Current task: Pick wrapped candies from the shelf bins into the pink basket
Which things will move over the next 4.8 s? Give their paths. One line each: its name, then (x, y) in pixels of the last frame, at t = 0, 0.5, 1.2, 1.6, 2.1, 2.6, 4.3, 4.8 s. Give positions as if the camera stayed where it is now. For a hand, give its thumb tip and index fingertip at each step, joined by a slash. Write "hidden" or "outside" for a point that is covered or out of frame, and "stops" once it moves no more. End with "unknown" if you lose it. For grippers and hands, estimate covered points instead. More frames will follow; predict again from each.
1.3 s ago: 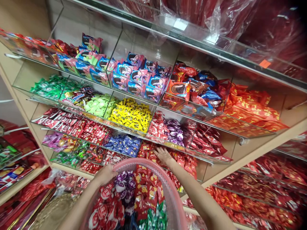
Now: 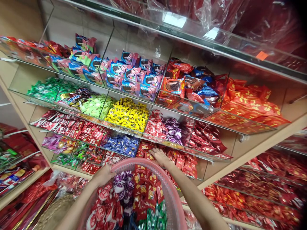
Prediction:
red wrapped candies: hidden hidden hidden hidden (158, 160) (156, 166) hidden hidden
right hand: (151, 161)/(149, 152) (152, 162)/(151, 152) (165, 163)/(160, 154) (160, 162)/(159, 156) (157, 164)/(156, 157) (156, 174)/(158, 168) unknown

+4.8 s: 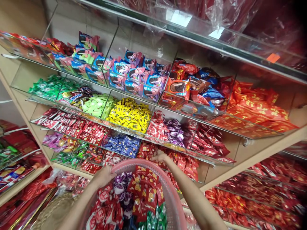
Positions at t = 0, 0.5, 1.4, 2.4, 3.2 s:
pink plastic basket: (133, 200) (134, 197) (135, 195) (132, 207) (132, 207)
red wrapped candies: hidden hidden hidden (161, 157) (141, 176)
right hand: (152, 160)/(154, 159) (152, 160)/(153, 152) (145, 152)/(144, 144) (160, 160)/(164, 154) (141, 185)/(142, 173)

